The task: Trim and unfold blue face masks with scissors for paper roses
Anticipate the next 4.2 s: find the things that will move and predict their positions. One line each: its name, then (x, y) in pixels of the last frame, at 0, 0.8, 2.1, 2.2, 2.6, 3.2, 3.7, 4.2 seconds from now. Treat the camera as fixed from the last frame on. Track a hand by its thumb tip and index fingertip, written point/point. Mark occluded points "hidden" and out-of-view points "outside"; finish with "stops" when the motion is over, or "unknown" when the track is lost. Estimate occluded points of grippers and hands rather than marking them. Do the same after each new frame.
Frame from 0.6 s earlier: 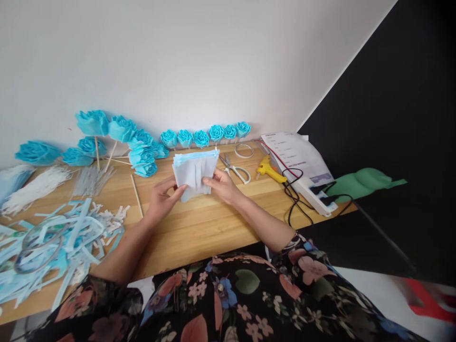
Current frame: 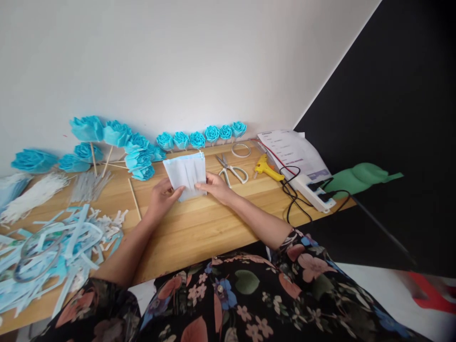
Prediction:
left hand: (183, 187)/(180, 192) (183, 188)/(181, 193) (186, 191)/(184, 190) (185, 190)/(183, 192) (187, 191)/(185, 185) (185, 188)/(182, 182) stops

